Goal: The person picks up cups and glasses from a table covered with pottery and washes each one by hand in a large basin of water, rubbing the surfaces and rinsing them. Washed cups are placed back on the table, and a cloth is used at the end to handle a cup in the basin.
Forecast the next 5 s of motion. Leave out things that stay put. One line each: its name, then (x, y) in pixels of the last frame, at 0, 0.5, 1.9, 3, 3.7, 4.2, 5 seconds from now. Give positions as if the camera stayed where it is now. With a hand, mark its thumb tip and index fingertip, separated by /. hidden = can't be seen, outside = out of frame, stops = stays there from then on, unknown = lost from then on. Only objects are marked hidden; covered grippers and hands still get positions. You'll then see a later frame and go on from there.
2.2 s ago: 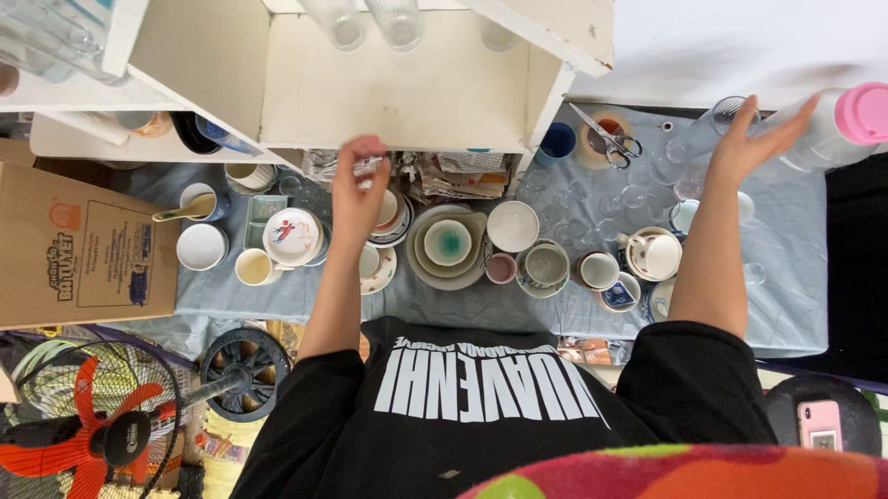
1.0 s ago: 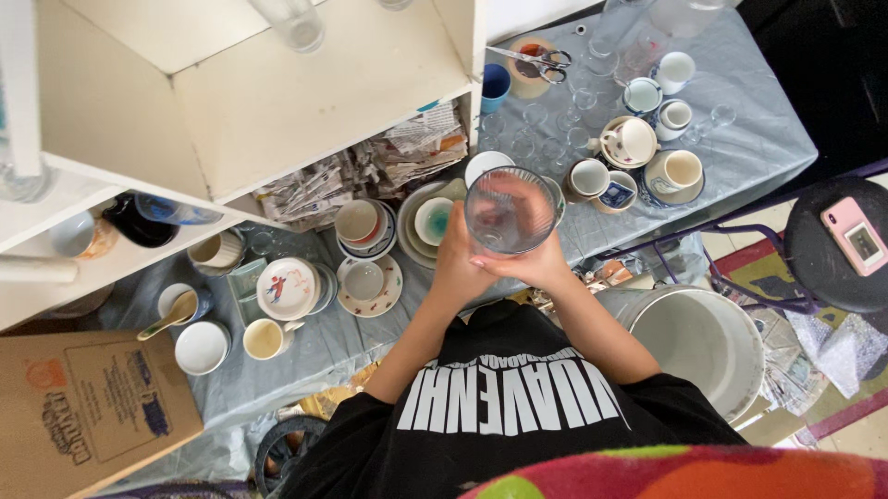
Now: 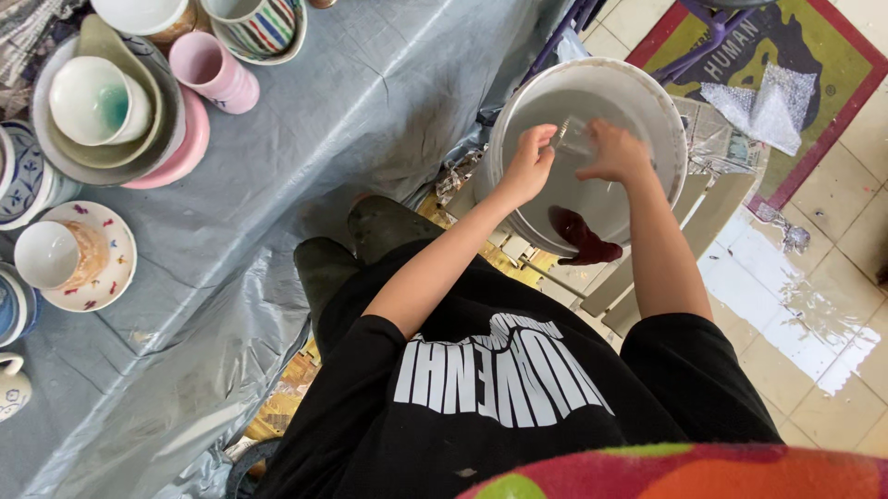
tall clear ribbed glass: (581, 140) (551, 171) (554, 182) (568, 185) (565, 185) (564, 150) (590, 114)
dark red cloth: (584, 240) (584, 240) (584, 240) (592, 242) (600, 252) (585, 234) (577, 241)
left hand: (555, 138)/(556, 127) (547, 145)/(558, 155) (578, 165)/(539, 172) (540, 209)/(586, 178) (535, 188)/(575, 166) (568, 146)/(602, 134) (557, 112)/(617, 134)
right hand: (577, 179)/(589, 131) (547, 201)/(538, 150) (558, 164)/(546, 179) (565, 205)/(556, 192) (605, 221)/(576, 210) (573, 277)/(576, 247) (589, 200)/(619, 167)

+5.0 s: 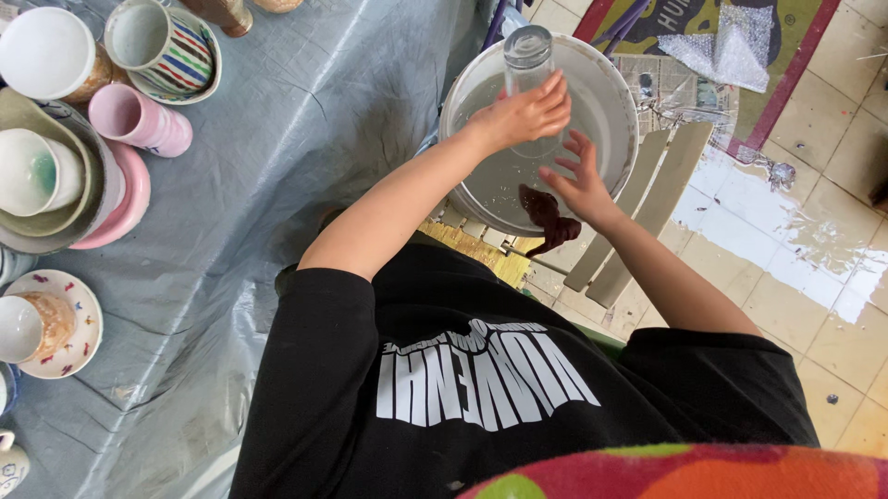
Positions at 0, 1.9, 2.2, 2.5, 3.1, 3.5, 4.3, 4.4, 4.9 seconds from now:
tall clear ribbed glass: (530, 86) hidden hidden outside outside outside outside outside hidden
tall clear ribbed glass: hidden outside outside outside outside outside outside outside (269, 88)
left hand: (499, 90)/(562, 101) (66, 4)/outside outside outside outside outside outside outside (322, 164)/(346, 120)

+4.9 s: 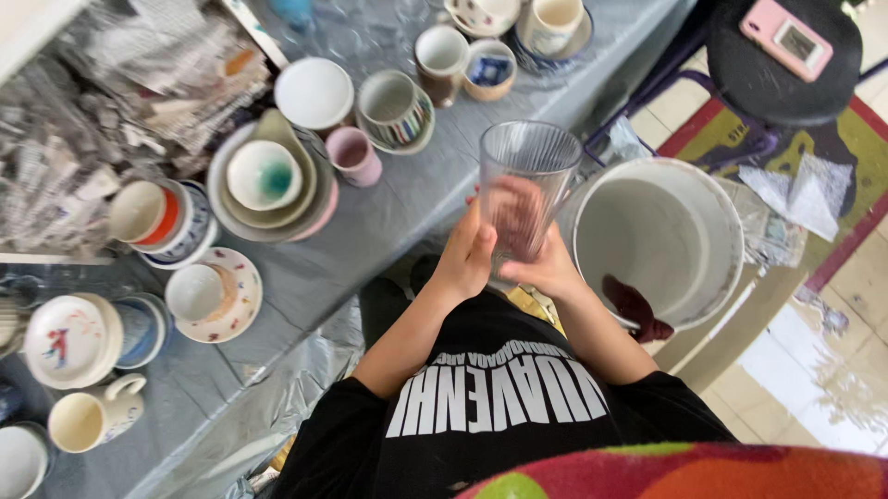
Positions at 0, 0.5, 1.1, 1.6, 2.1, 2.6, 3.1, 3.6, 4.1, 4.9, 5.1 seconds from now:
tall clear ribbed glass: (523, 190) (656, 232) (622, 242) (617, 248) (611, 252) (620, 274) (587, 272) (600, 267) (627, 250) (620, 254) (628, 244)
left hand: (498, 236)/(511, 199) (624, 232)/(616, 197) (612, 226)/(605, 232) (620, 227)/(598, 235) (598, 218)/(578, 206) (621, 248)/(597, 236) (616, 241)/(579, 248) (602, 266)/(577, 250) (595, 281)/(589, 230) (588, 281)/(593, 227) (585, 264)/(605, 218)
right hand: (505, 272)/(502, 183) (633, 265)/(667, 226) (597, 283)/(612, 239) (602, 275)/(617, 234) (592, 274)/(613, 247) (608, 231)/(593, 255) (601, 240)/(569, 246) (611, 234)/(579, 246) (617, 234)/(629, 228) (639, 223)/(607, 237) (651, 221)/(609, 235)

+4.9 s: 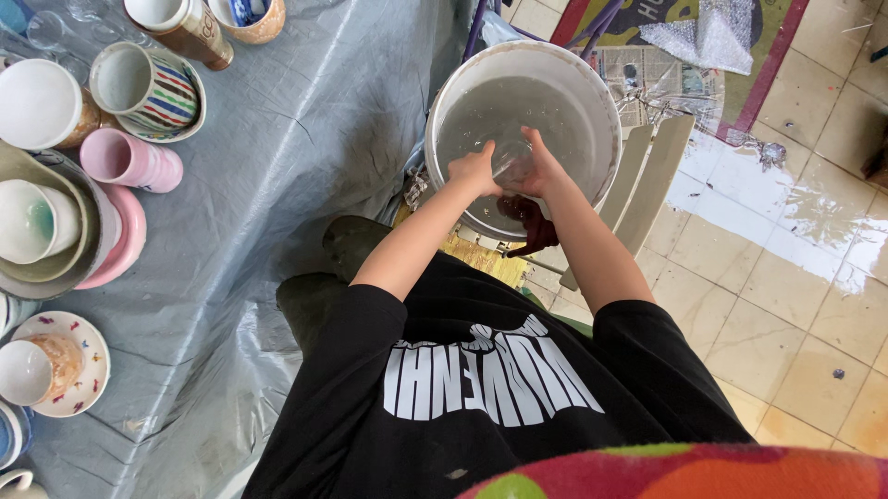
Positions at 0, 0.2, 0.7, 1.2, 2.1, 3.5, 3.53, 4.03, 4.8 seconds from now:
tall clear ribbed glass: (509, 159) (508, 145) (506, 105) (545, 120) (531, 124) outside outside outside outside
left hand: (500, 198)/(489, 140) (488, 182)/(492, 126) (484, 119)/(486, 95) (501, 124)/(530, 87) (536, 169)/(518, 133) (285, 141)/(292, 124) (277, 141)/(285, 123) outside outside
right hand: (521, 119)/(502, 146) (528, 113)/(499, 143) (560, 109)/(544, 109) (574, 107)/(571, 92) (571, 115)/(582, 89) outside outside outside outside

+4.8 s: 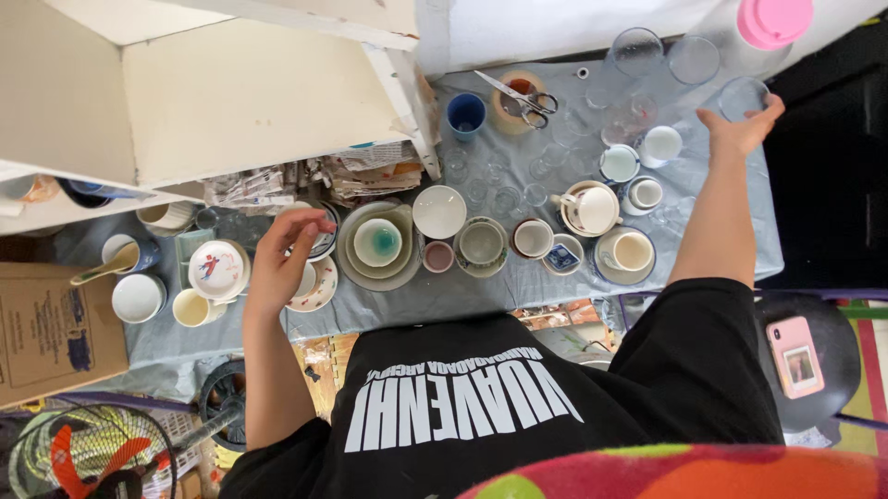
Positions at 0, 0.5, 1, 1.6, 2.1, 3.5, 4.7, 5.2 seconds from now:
tall clear ribbed glass: hidden (363, 8) (409, 152) (464, 322) (576, 403) (619, 391) (588, 388) (592, 377)
left hand: (313, 228)/(321, 216) (332, 91)/(297, 50) unknown
right hand: (691, 104)/(783, 70) (740, 76)/(852, 49) (602, 205)/(649, 184) (452, 344)/(502, 316) (567, 434)/(612, 413) (608, 385)/(632, 388) (615, 389)/(600, 387) (595, 406)/(614, 415)

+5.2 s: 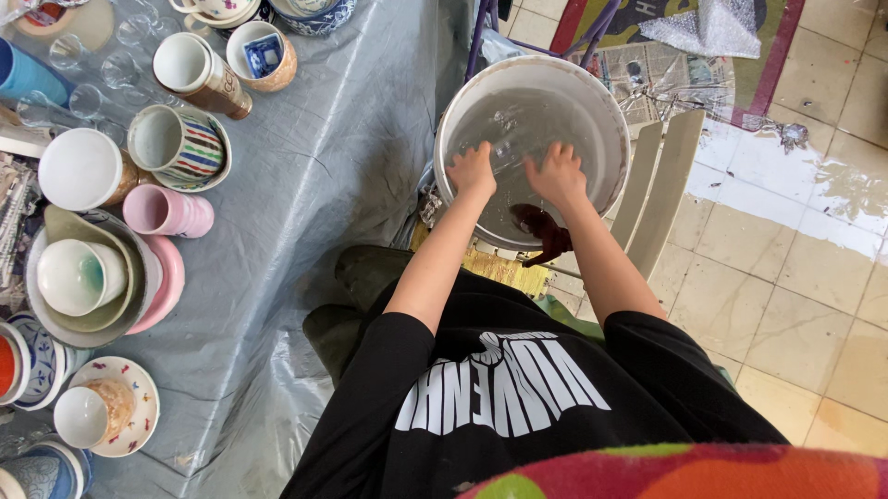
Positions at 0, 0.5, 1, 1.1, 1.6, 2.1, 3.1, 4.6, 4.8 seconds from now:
tall clear ribbed glass: (499, 155) (517, 172) (512, 180) (510, 178) (508, 179) (515, 154) (512, 146) (530, 157) (529, 156)
dark red cloth: (542, 234) (573, 213) (561, 226) (564, 229) (551, 218) (547, 197) (556, 173) (581, 228) (581, 228)
left hand: (486, 185)/(487, 148) (490, 181)/(509, 157) (491, 188)/(517, 162) (491, 186)/(516, 160) (489, 182)/(517, 160) (497, 159)/(517, 136) (489, 141)/(504, 117) (548, 146)/(549, 168) (538, 134)/(552, 156)
right hand: (522, 166)/(546, 151) (575, 187)/(571, 172) (511, 190)/(500, 174) (501, 191)/(488, 176) (490, 187)/(481, 176) (525, 151)/(503, 144) (557, 146)/(536, 137) (557, 125)/(524, 153) (545, 118)/(513, 147)

